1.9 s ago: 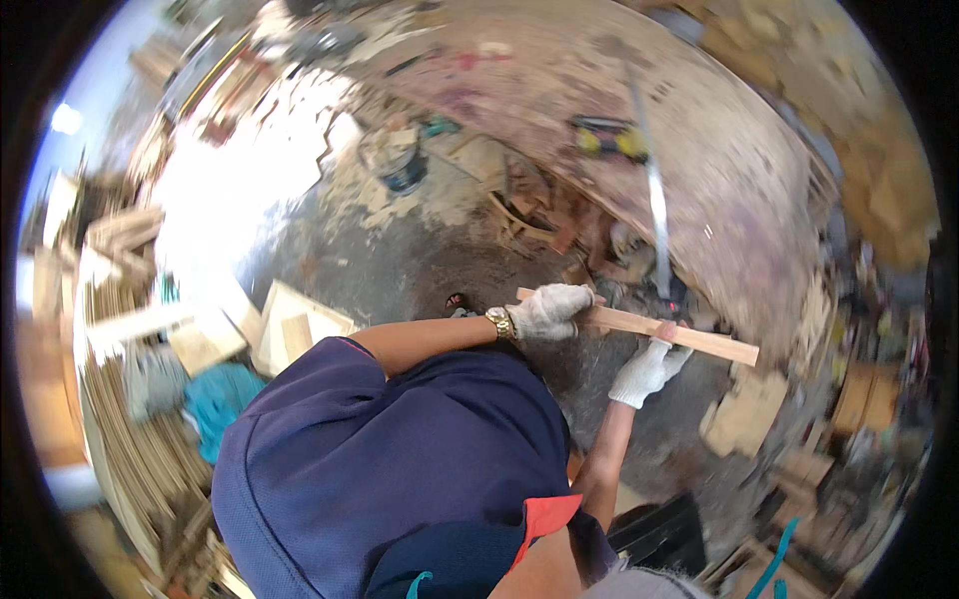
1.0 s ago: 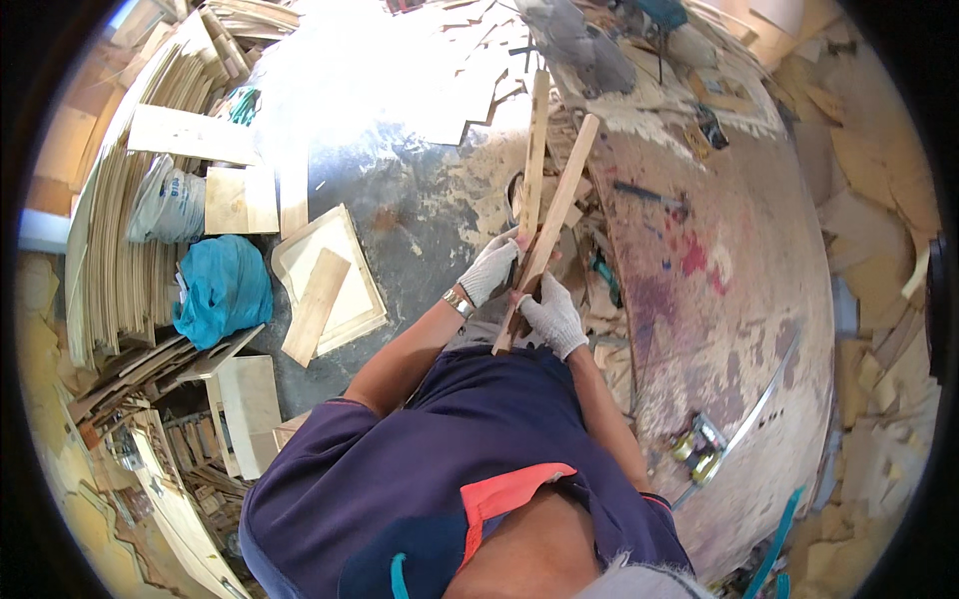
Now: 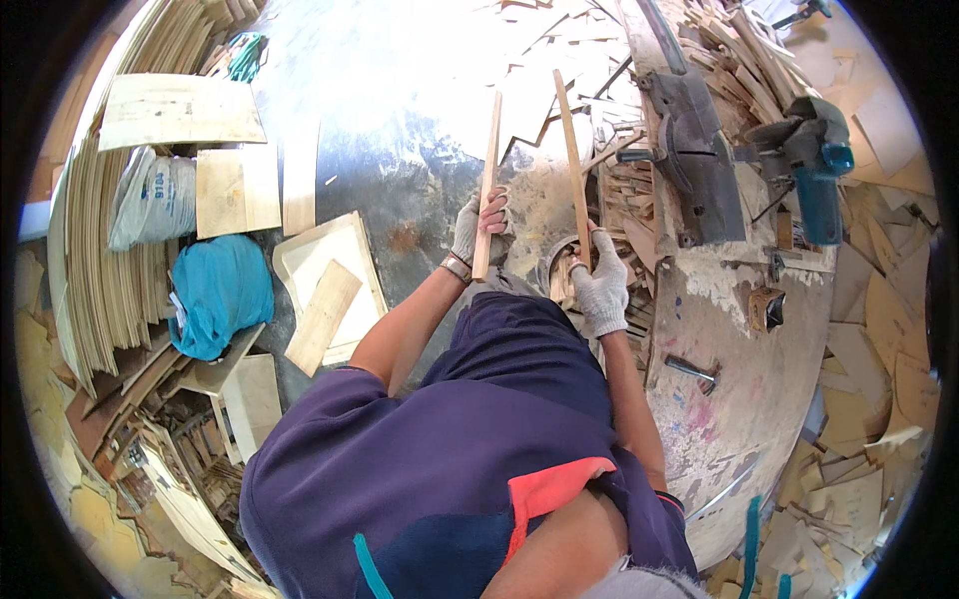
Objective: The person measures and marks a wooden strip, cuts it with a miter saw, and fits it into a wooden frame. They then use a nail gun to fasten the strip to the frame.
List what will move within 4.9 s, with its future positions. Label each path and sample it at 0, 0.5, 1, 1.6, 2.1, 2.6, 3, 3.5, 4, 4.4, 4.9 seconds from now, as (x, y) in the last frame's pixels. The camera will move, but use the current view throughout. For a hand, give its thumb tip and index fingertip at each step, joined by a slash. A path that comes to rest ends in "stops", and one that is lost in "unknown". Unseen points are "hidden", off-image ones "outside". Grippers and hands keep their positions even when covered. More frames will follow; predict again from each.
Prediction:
light wooden strip: (489, 186) (482, 139) (470, 119) (517, 141) (566, 306) (644, 428) (647, 458) (651, 436) (676, 287) (640, 212) (629, 78)
light wooden strip: (575, 172) (561, 167) (741, 80) (787, 97) stops
left hand: (484, 189)/(484, 198) (467, 161)/(478, 176) (452, 136)/(465, 155) (497, 191)/(497, 194) (569, 267)/(580, 260) (621, 380)/(609, 390) (632, 411)/(626, 421) (627, 394)/(614, 397) (634, 280)/(627, 279) (607, 216)/(600, 222) (590, 90)/(577, 99)
right hand: (577, 261)/(589, 224) (562, 203)/(574, 185) (708, 73)/(705, 71) (621, 245)/(627, 238) (681, 422)/(684, 416) (583, 533)/(588, 528) (538, 555)/(542, 552) (555, 478)/(562, 472) (566, 326)/(569, 322) (588, 265)/(600, 268) (405, 274)/(408, 283)

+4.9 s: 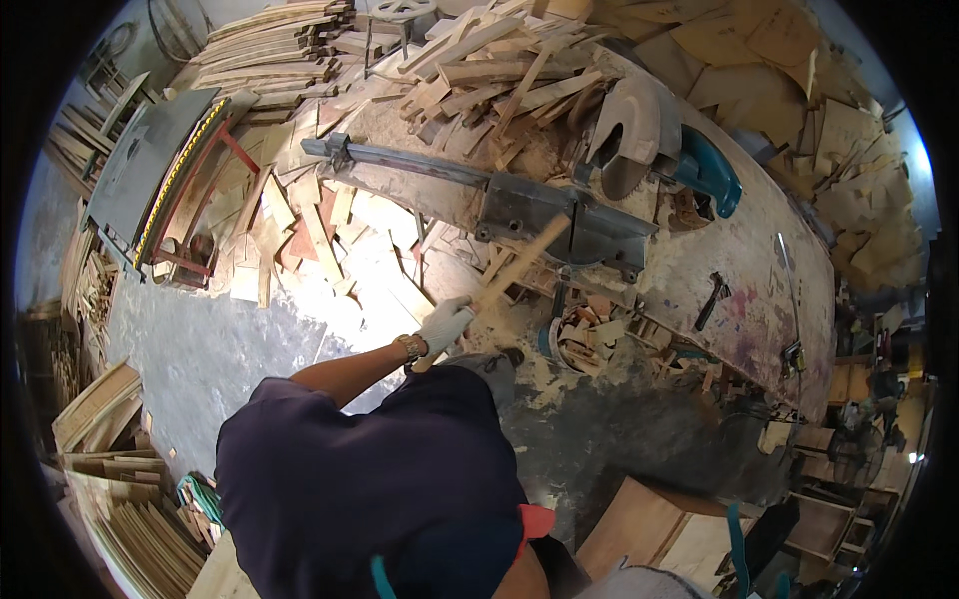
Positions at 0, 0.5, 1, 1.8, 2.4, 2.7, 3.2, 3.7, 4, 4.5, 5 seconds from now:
light wooden strip: (498, 288) (494, 136) (552, 89) (559, 79) (559, 79) (559, 79) hidden hidden hidden hidden hidden
wooden strip with dark specks: hidden hidden hidden hidden (567, 95) (567, 97) (525, 74) (633, 393) (631, 465) (720, 453) (758, 425)
left hand: (467, 306)/(464, 314) (480, 179)/(473, 185) (545, 96)/(539, 98) (555, 111)/(555, 95) (548, 122)/(550, 109) (545, 110)/(547, 104) (530, 101)/(524, 88) (567, 364)/(574, 349) (595, 440)/(596, 421) (696, 439)/(694, 423) (744, 406)/(731, 412)
right hand: (518, 481)/(524, 480) (532, 480)/(532, 479) (527, 412)/(526, 412) (485, 436)/(487, 434) (486, 432)/(487, 432) (494, 434)/(492, 433) (535, 429)/(534, 428) outside outside (764, 559)/(767, 554) outside

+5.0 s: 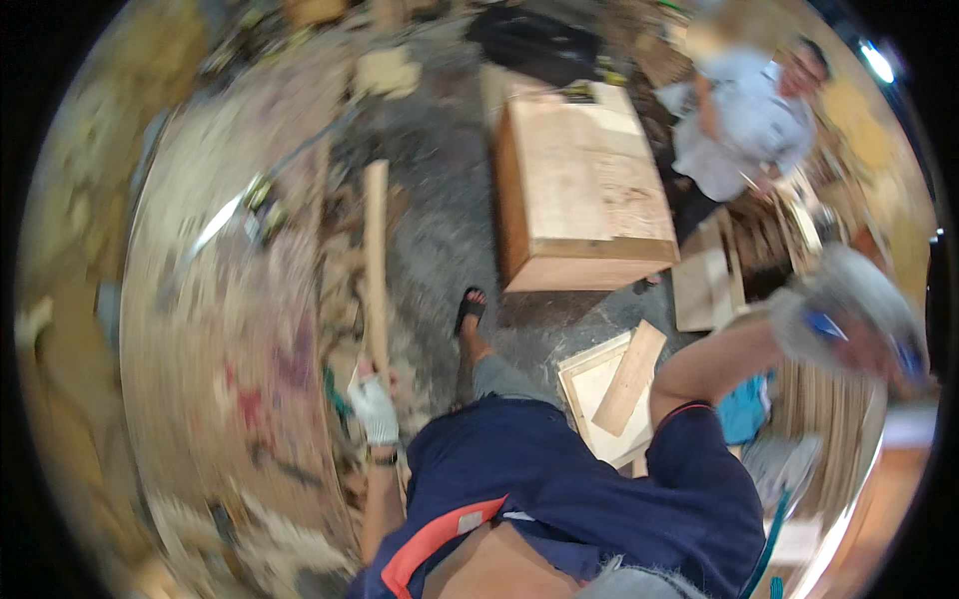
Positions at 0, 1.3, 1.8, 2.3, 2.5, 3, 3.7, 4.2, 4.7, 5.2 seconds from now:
wooden strip with dark specks: (376, 282) (429, 32) (414, 16) (426, 1) (433, 1) (481, 11) outside outside (494, 10) (499, 12)
blue and silver marker: (862, 341) hidden (412, 30) (440, 18) (449, 15) (471, 7) outside (483, 0) (484, 6) (497, 39)
left hand: (359, 362)/(379, 365) (411, 61)/(417, 65) (401, 36)/(407, 42) (412, 19)/(416, 24) (417, 16)/(420, 21) (458, 13)/(456, 18) outside/(452, 3) outside outside (486, 4)/(483, 4)
right hand: (865, 287)/(859, 284) (424, 54)/(422, 62) (414, 33)/(417, 39) (427, 13)/(429, 17) (432, 9)/(434, 13) (469, 7)/(472, 11) outside (485, 1)/(488, 3) (486, 6)/(491, 9) (495, 37)/(499, 42)

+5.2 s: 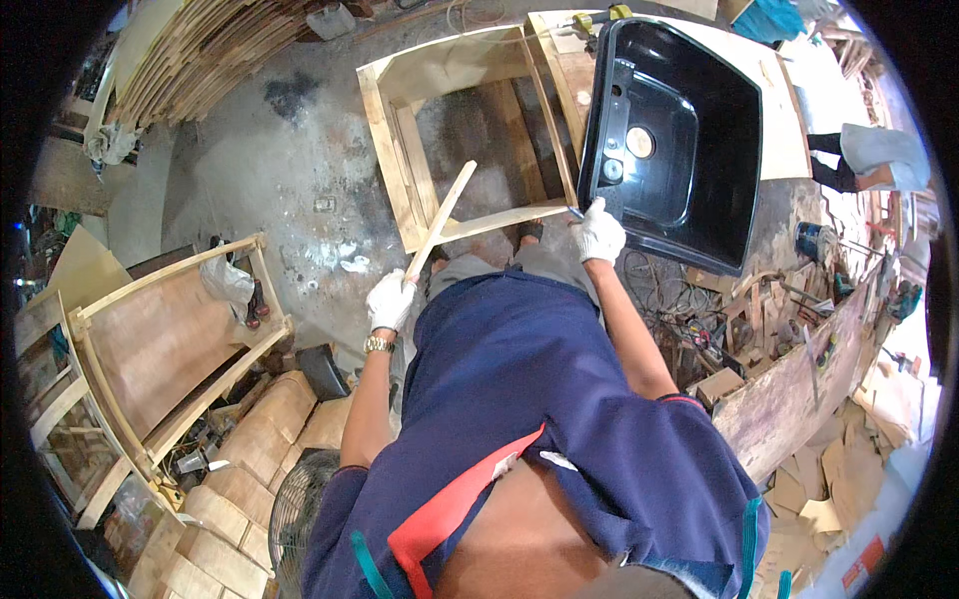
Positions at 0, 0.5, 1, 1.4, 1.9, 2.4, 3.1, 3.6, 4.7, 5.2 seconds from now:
wooden strip with dark specks: (432, 237) (447, 256) (467, 248) (483, 244) (490, 238) (496, 238) (496, 240) (500, 241) (494, 256) (494, 266)
blue and silver marker: (577, 214) (618, 195) (540, 247) (525, 233) (523, 229) (531, 230) (543, 226) (545, 227) (457, 215) (458, 226)
left hand: (416, 277)/(402, 284) (430, 285)/(418, 284) (444, 269)/(436, 261) (456, 254)/(451, 246) (466, 248)/(457, 239) (476, 247)/(468, 239) (490, 246)/(483, 235) (491, 246)/(485, 236) (507, 254)/(503, 249) (514, 252)/(506, 239)
right hand: (571, 217)/(597, 207) (611, 203)/(629, 200) (542, 253)/(538, 221) (531, 230)/(535, 229) (532, 225)/(534, 227) (532, 229)/(538, 226) (541, 229)/(545, 220) (544, 231)/(547, 221) (448, 212)/(453, 226) (451, 228)/(457, 234)

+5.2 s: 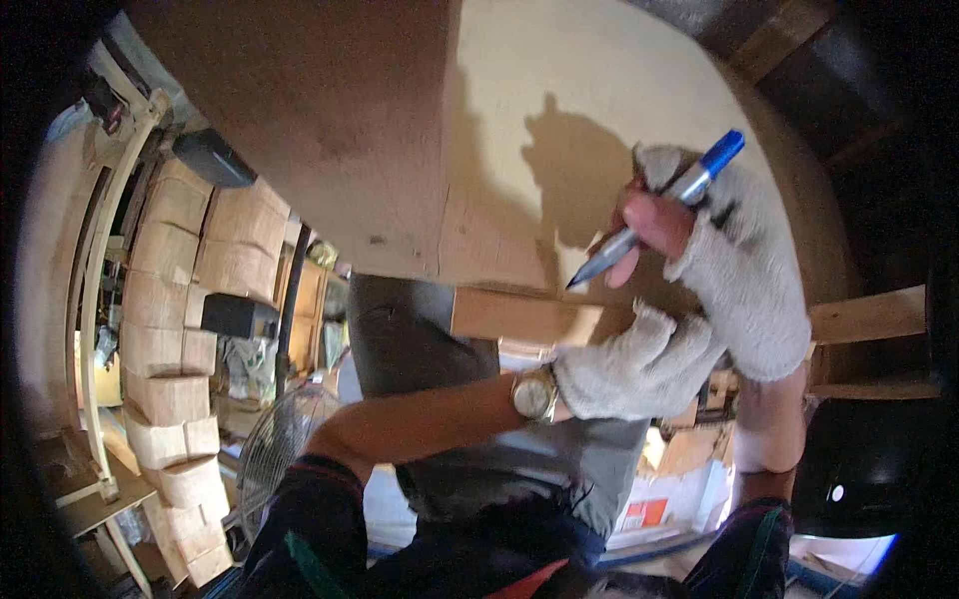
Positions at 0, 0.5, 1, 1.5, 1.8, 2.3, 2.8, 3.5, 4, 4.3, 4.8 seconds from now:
wooden strip with dark specks: (629, 325) (608, 326) (588, 355) (585, 355) (582, 356) (580, 357) (580, 358) (673, 284) outside outside outside
blue and silver marker: (656, 208) (642, 219) (634, 232) (625, 237) (632, 237) (627, 235) (623, 235) (755, 529) outside outside (580, 559)
left hand: (686, 361)/(706, 322) (672, 366)/(696, 328) (636, 365)/(676, 358) (638, 371)/(678, 364) (626, 373)/(667, 373) (621, 406)/(653, 387) (653, 392)/(679, 368) (663, 290)/(670, 275) outside outside outside/(522, 598)
right hand: (629, 205)/(625, 198) (602, 240)/(610, 217) (593, 266)/(600, 213) (584, 283)/(589, 220) (589, 296)/(596, 223) (593, 264)/(596, 217) (590, 257)/(591, 225) (772, 531)/(770, 502) outside outside (555, 558)/(581, 561)

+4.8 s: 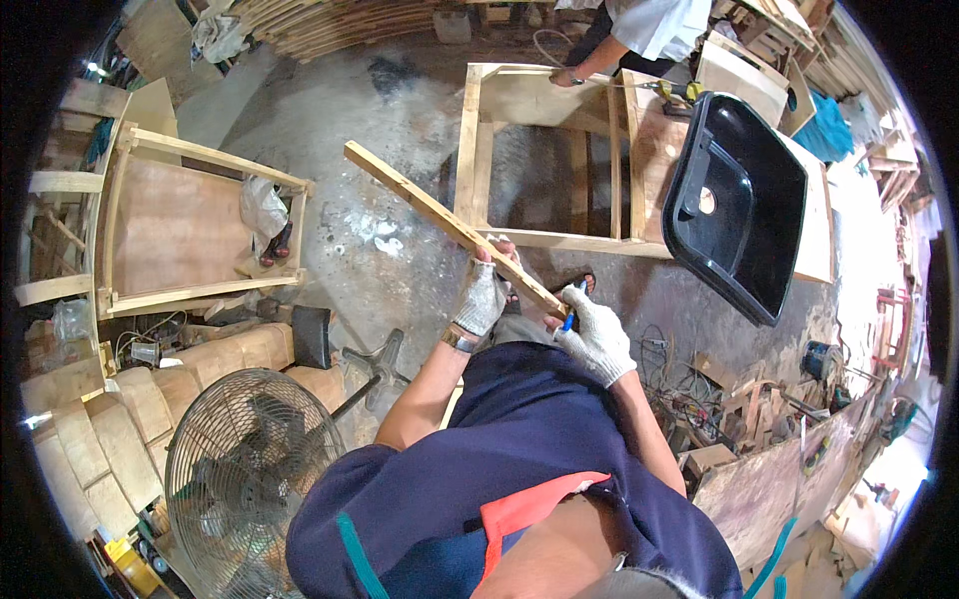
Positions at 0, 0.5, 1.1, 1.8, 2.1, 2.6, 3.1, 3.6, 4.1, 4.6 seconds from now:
wooden strip with dark specks: (462, 231) (479, 230) (702, 237) (812, 297) (831, 283) (841, 264) (841, 262) (867, 332) (878, 374) (891, 342)
blue and silver marker: (571, 314) (584, 328) (711, 374) (769, 400) (801, 381) (821, 359) (841, 341) (848, 381) (867, 380) (878, 345)
blue marker cap: hidden hidden hidden hidden hidden hidden (837, 294) (849, 338) (861, 351) (873, 333)
left hand: (474, 248)/(505, 249) (522, 278)/(537, 272) (725, 319)/(719, 323) (804, 358)/(795, 359) (831, 335)/(822, 341) (847, 311)/(836, 320) (846, 284)/(841, 286) (852, 342)/(852, 327) (865, 344)/(863, 349) (874, 326)/(874, 333)
right hand: (552, 323)/(564, 302) (559, 332)/(574, 318) (692, 364)/(692, 353) (763, 382)/(760, 381) (796, 362)/(792, 362) (814, 342)/(810, 343) (838, 333)/(836, 332) (850, 372)/(848, 370) (868, 398)/(865, 382) (886, 362)/(881, 347)

